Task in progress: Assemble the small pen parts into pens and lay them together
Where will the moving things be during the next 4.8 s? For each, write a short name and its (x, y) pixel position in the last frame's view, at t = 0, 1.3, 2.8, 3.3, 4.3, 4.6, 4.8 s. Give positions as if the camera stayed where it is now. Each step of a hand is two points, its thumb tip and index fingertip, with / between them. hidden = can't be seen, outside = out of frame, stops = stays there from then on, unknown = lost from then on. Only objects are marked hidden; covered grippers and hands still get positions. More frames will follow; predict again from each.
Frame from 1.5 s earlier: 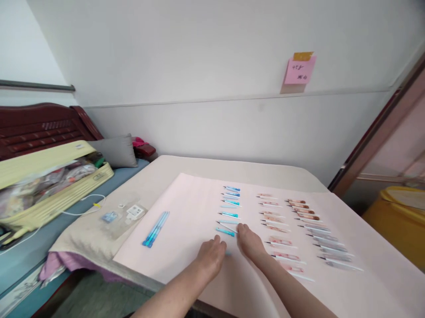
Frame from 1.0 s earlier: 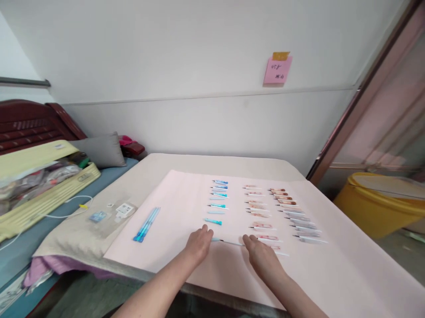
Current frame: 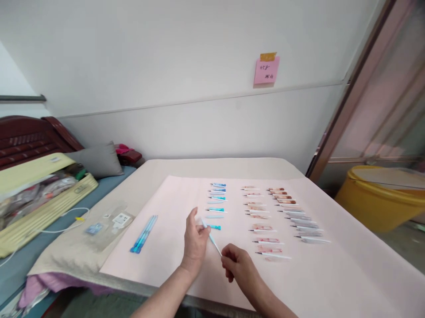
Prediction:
pale blue pen front barrel: (205, 227) (205, 232) (203, 238) (173, 218) (169, 216) stops
white pen refill: (215, 245) (214, 249) (216, 247) (187, 220) (182, 217) stops
left hand: (208, 226)/(200, 213) (207, 230)/(208, 229) (205, 232)/(203, 233) (175, 214)/(173, 215) (172, 212)/(171, 213) stops
right hand: (225, 259)/(224, 260) (221, 257)/(221, 263) (223, 247)/(226, 258) (212, 225)/(211, 225) (209, 223)/(208, 225) (205, 224)/(203, 227) (203, 224)/(199, 225)

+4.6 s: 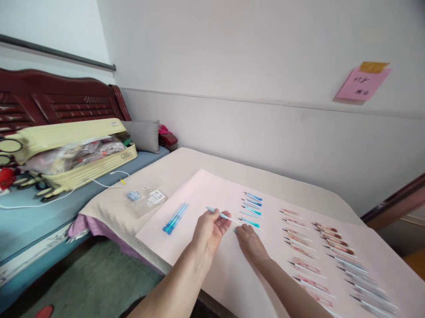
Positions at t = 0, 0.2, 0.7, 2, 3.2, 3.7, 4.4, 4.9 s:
pale blue pen front barrel: (216, 213) (217, 213) (217, 214) (267, 259) (271, 260) stops
blue gradient pen rear barrel: hidden hidden (241, 239) (299, 303) (291, 284) (292, 295) (291, 283) (289, 282)
left hand: (220, 210)/(218, 210) (220, 210)/(218, 210) (220, 211)/(218, 211) (274, 256)/(270, 258) (281, 265)/(279, 264) (274, 255)/(273, 259) (274, 258)/(274, 265) (272, 255)/(270, 260)
right hand: (239, 232)/(235, 234) (237, 232)/(231, 230) (239, 229)/(235, 226) (288, 292)/(286, 286) (283, 277)/(285, 299) (284, 280)/(273, 288) (285, 279)/(277, 290) (284, 279)/(283, 297)

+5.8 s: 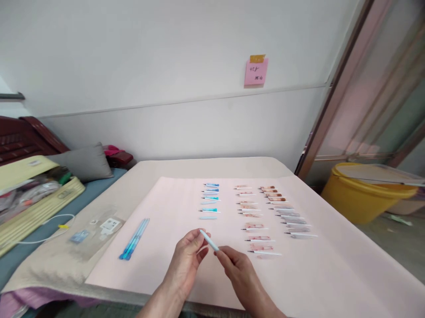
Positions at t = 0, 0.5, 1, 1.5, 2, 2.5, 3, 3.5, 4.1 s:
blue gradient pen rear barrel: (218, 251) (223, 268) (215, 258) (220, 257) (223, 269) (222, 268) (220, 267) (222, 268) (230, 278)
left hand: (202, 233)/(203, 232) (202, 235)/(204, 236) (201, 235)/(201, 236) (201, 235)/(202, 237) (206, 238)/(209, 246) (209, 240)/(211, 246) (210, 243)/(212, 249) (212, 243)/(217, 249) (212, 243)/(215, 247)
right hand: (217, 252)/(215, 262) (220, 252)/(214, 263) (218, 256)/(215, 268) (216, 256)/(218, 267) (221, 251)/(214, 264) (220, 252)/(215, 265) (219, 252)/(216, 266) (224, 249)/(218, 269) (226, 248)/(219, 261)

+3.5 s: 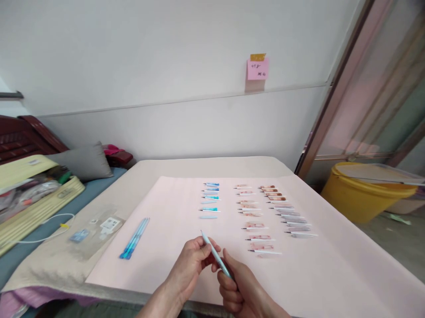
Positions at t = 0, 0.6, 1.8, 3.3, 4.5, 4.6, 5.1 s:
pale blue pen front barrel: (208, 242) (209, 243) (197, 230) (146, 226) (144, 230) stops
blue gradient pen rear barrel: (223, 267) (230, 277) (212, 254) hidden (134, 251) stops
left hand: (213, 242)/(218, 249) (213, 243)/(216, 246) (206, 238)/(206, 243) (144, 232)/(145, 233) unknown
right hand: (225, 248)/(219, 269) (227, 247)/(220, 261) (215, 266)/(218, 262) (216, 268)/(219, 268) (217, 261)/(216, 261) stops

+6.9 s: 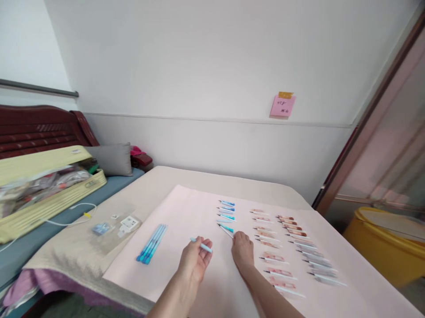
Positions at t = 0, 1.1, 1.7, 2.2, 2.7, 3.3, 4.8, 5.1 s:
pale blue pen front barrel: (202, 245) (186, 235) (189, 232) (194, 239) (195, 235) (202, 237) (227, 257) (220, 250)
white pen refill: (226, 231) (208, 245) (208, 240) (208, 247) (209, 244) (216, 249) (251, 271) (251, 267)
left hand: (201, 237)/(201, 239) (184, 228)/(185, 230) (188, 225)/(190, 228) (195, 230)/(195, 234) (195, 226)/(196, 230) (205, 231)/(207, 236) (235, 256)/(230, 255) (227, 248)/(223, 249)
right hand: (237, 239)/(235, 239) (224, 255)/(219, 257) (223, 248)/(219, 252) (215, 246)/(214, 248) (212, 241)/(212, 244) (219, 251)/(218, 254) (270, 277)/(265, 276) (274, 276)/(268, 275)

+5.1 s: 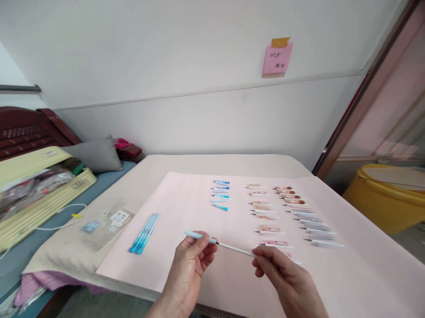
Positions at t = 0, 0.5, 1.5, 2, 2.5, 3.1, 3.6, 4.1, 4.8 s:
pale blue pen front barrel: (201, 237) (205, 241) (214, 251) (208, 246) (216, 253) (214, 248) (216, 250) (217, 251) (163, 215)
white pen refill: (236, 249) (238, 254) (237, 263) (236, 259) (237, 266) (234, 265) (234, 268) (234, 269) (178, 217)
left hand: (207, 234)/(205, 234) (212, 240)/(212, 243) (220, 248)/(220, 254) (215, 245)/(217, 250) (223, 252)/(225, 258) (221, 250)/(224, 251) (225, 252)/(225, 256) (226, 252)/(227, 257) (171, 213)/(169, 214)
right hand: (259, 256)/(255, 255) (253, 262)/(254, 261) (246, 268)/(246, 280) (248, 266)/(249, 277) (244, 268)/(246, 286) (240, 268)/(244, 290) (238, 271)/(242, 293) (236, 272)/(242, 292) (222, 214)/(219, 213)

